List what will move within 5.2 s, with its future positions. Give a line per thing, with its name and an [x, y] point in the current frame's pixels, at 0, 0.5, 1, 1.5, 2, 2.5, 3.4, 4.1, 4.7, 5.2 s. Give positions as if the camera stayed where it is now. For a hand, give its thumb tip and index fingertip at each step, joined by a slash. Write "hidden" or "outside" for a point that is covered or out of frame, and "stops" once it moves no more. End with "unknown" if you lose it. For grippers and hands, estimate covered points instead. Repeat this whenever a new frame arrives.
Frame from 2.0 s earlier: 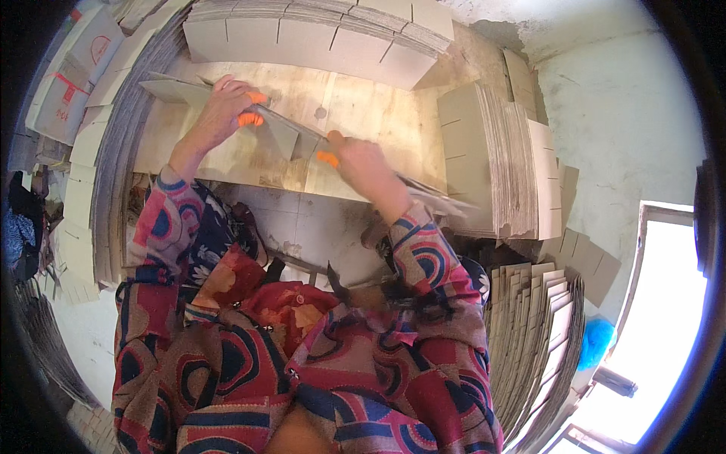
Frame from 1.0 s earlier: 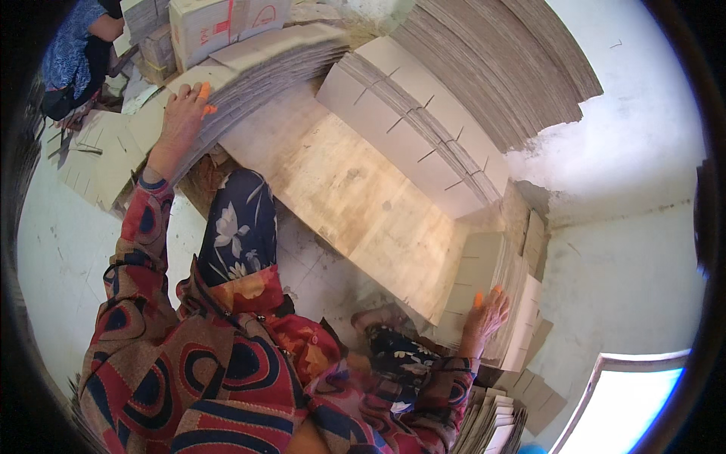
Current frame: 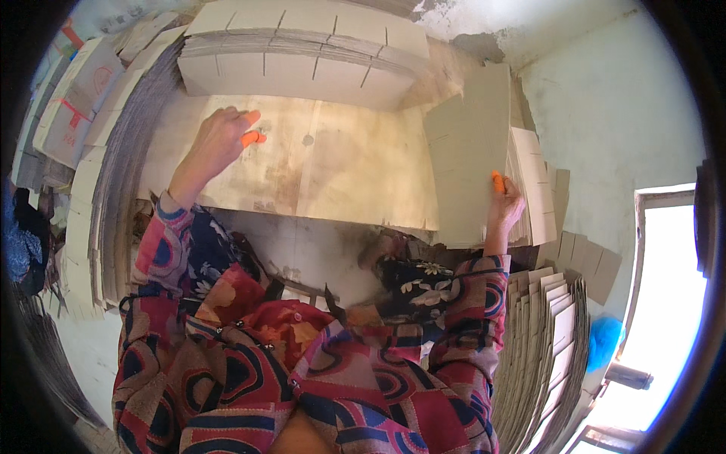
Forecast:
short slotted cardboard strip: [485, 153] [473, 146] [473, 136] [478, 132] [445, 108] [429, 107] [433, 100] [435, 82] [432, 91] [421, 108]
long slotted cardboard strip: hidden hidden [299, 72] [300, 79] [300, 120] [296, 128] [334, 177] [341, 166] [343, 170] [337, 177]
long slotted cardboard strip: hidden hidden hidden hidden hidden hidden [309, 71] [299, 73] [322, 92] [335, 123]
left hand: [257, 137]/[255, 116] [329, 88]/[325, 62] [324, 70]/[335, 60] [327, 68]/[336, 62] [344, 125]/[351, 119] [351, 145]/[353, 139] [317, 120]/[326, 87] [334, 74]/[339, 69] [371, 93]/[378, 91] [375, 127]/[372, 107]
right hand: [496, 175]/[497, 182] [480, 173]/[481, 179] [485, 170]/[485, 175] [494, 164]/[494, 162] [448, 155]/[462, 150] [430, 158]/[448, 146] [417, 179]/[445, 144] [415, 167]/[447, 136] [419, 170]/[443, 136] [416, 182]/[432, 145]

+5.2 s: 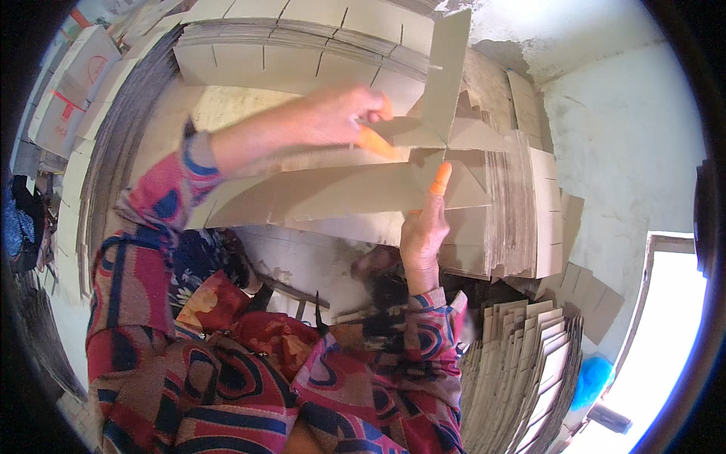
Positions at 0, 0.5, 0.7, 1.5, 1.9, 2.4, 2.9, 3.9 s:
short slotted cardboard strip: [437, 125] [438, 111] [434, 109] [447, 136] [436, 150] [425, 173] [394, 186] [395, 190]
long slotted cardboard strip: [335, 191] [348, 201] [347, 202] [346, 223] [343, 225] [334, 231] [300, 222] [308, 209]
long slotted cardboard strip: [335, 136] [348, 149] [347, 147] [344, 176] [342, 178] [333, 192] [294, 188] [295, 182]
long slotted cardboard strip: [297, 68] [301, 65] [301, 65] [311, 69] [314, 78] [332, 109] [285, 149] [253, 163]
short slotted cardboard strip: hidden hidden hidden hidden hidden hidden [461, 186] [476, 176]
left hand: [381, 144]/[380, 119] [350, 77]/[352, 55] [348, 70]/[349, 60] [374, 70]/[379, 70] [383, 78]/[386, 78] [379, 111]/[378, 113] [321, 204]/[312, 172] [268, 205]/[264, 193]
right hand: [422, 206]/[445, 168] [422, 208]/[453, 166] [425, 204]/[449, 165] [418, 229]/[449, 197] [414, 233]/[442, 199] [422, 251]/[440, 206] [418, 231]/[419, 189] [487, 227]/[500, 226]

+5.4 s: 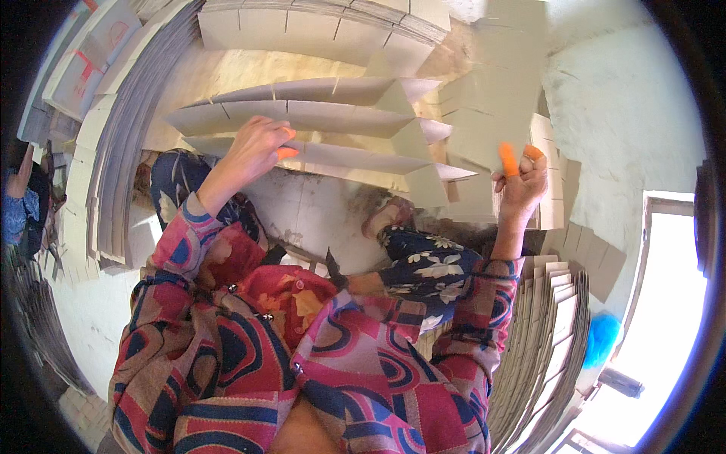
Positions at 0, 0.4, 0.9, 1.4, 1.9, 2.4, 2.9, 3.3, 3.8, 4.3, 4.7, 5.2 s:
long slotted cardboard strip: [318, 154] [310, 156] [307, 158] [306, 152] [306, 152] [306, 152] [306, 152] [306, 152] [306, 152] [306, 152] [299, 144] [293, 148]
long slotted cardboard strip: [312, 117] [312, 117] [312, 117] [295, 118] [297, 116] [299, 109] stops
long slotted cardboard strip: [312, 90] [312, 90] [312, 90] [312, 90] [312, 90] [295, 77] [297, 76] [301, 75] [309, 76] stops
short slotted cardboard strip: [499, 102] [390, 95] [385, 102] [380, 104] [370, 119] [360, 117] [362, 112] [363, 116] [361, 130] stops
short slotted cardboard strip: hidden hidden hidden hidden hidden hidden hidden [459, 135] [463, 135] [477, 135] [449, 101] [323, 96]
left hand: [293, 153]/[289, 137] [292, 154]/[287, 146] [299, 152]/[287, 142] [286, 107]/[286, 103] [289, 110]/[287, 106] [301, 89]/[308, 78] [295, 71]/[298, 68] [296, 68]/[303, 61] [306, 81]/[321, 60] [282, 99]/[287, 70] [280, 148]/[277, 121] [280, 146]/[283, 139]
right hand: [505, 152]/[518, 143] [439, 173]/[449, 134] [428, 171]/[440, 132] [420, 184]/[427, 132] [406, 185]/[406, 139] [382, 159]/[383, 126] [394, 153]/[385, 125] [391, 152]/[383, 126] [486, 149]/[490, 138] [497, 174]/[503, 166] [476, 129]/[499, 103] [355, 127]/[366, 83]

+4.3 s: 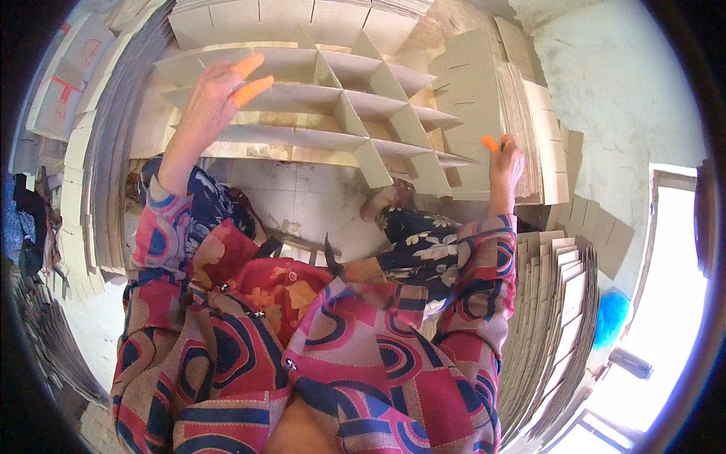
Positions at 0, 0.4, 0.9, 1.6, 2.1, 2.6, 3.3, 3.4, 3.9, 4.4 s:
long slotted cardboard strip: [295, 137] [281, 135] [277, 139] [280, 133] [283, 134] [295, 135] [294, 135] [295, 136] [265, 133] [246, 136]
short slotted cardboard strip: [471, 108] [433, 73] [295, 82] [284, 87] [284, 99] [285, 105] stops
short slotted cardboard strip: hidden hidden hidden hidden [449, 116] [458, 111] [470, 108] [474, 103] [294, 51] [191, 87]
left hand: [257, 90]/[260, 60] [261, 141]/[255, 113] [262, 138]/[265, 131] [266, 132]/[268, 126] [264, 130]/[267, 126] [266, 140]/[267, 111] [253, 140]/[250, 115] [249, 138]/[244, 112] [221, 133]/[214, 117] [224, 130]/[221, 124]
right hand: [496, 148]/[501, 139] [466, 101]/[489, 71] [334, 110]/[340, 63] [306, 106]/[295, 72] [302, 114]/[297, 103] [480, 112]/[493, 106] [500, 137]/[500, 138] [508, 132]/[507, 130] [357, 67]/[370, 40] [246, 76]/[249, 45]

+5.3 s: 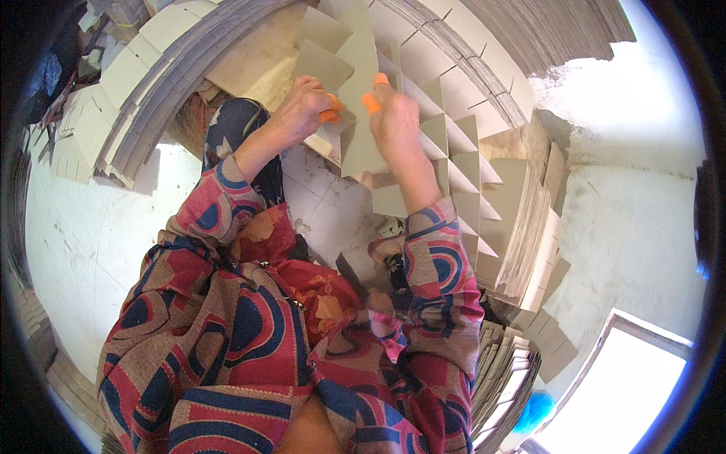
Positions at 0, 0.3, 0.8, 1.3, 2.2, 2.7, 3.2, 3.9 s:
long slotted cardboard strip: [357, 153] [369, 160] [369, 167] [373, 153] hidden hidden hidden hidden
long slotted cardboard strip: [413, 99] [413, 99] [413, 99] [383, 68] hidden hidden hidden hidden
short slotted cardboard strip: [431, 131] [431, 131] [431, 131] [440, 159] hidden hidden hidden hidden
bundle of long slotted cardboard strips: hidden hidden hidden [464, 13] [464, 13] [464, 13] [466, 17] [468, 32]
left hand: [337, 117]/[338, 111] [338, 117]/[342, 111] [335, 116]/[338, 112] [333, 121]/[372, 82] [170, 28]/outside [289, 7]/outside outside [389, 7]/outside
right hand: [370, 99]/[376, 93] [362, 105]/[364, 97] [361, 142]/[370, 103] [463, 122]/[497, 114] [462, 134]/[480, 114] [515, 139]/[518, 139] [525, 132]/[522, 127] [540, 119]/[533, 108]

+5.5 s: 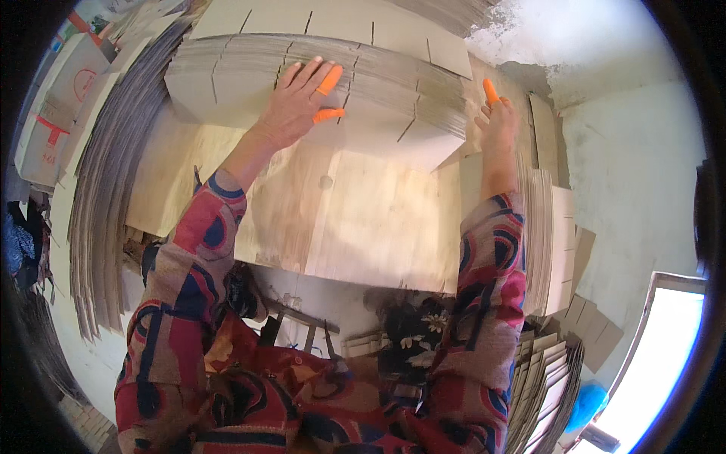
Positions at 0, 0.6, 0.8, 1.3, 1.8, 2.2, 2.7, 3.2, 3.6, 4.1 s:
bundle of long slotted cardboard strips: [340, 23] [336, 21] [338, 21] [349, 2] [329, 39] [302, 162] [323, 97] [322, 77] stops
short slotted cardboard strip: hidden hidden hidden hidden hidden hidden hidden hidden [487, 228] [522, 211]
left hand: [332, 113]/[338, 73] [334, 112]/[339, 73] [337, 114]/[342, 73] [340, 114]/[342, 75] [323, 128]/[322, 82] [313, 213]/[309, 188] [285, 135]/[295, 129] [280, 105]/[285, 116] [324, 138]/[315, 143] [391, 126]/[382, 102]
right hand: [495, 103]/[494, 98] [490, 62]/[485, 68] [479, 61]/[476, 65] [502, 39]/[493, 35] [500, 152]/[500, 138] [491, 221]/[488, 196] [494, 142]/[499, 122] [487, 157]/[490, 151] [500, 250]/[524, 245] [522, 251]/[527, 250]

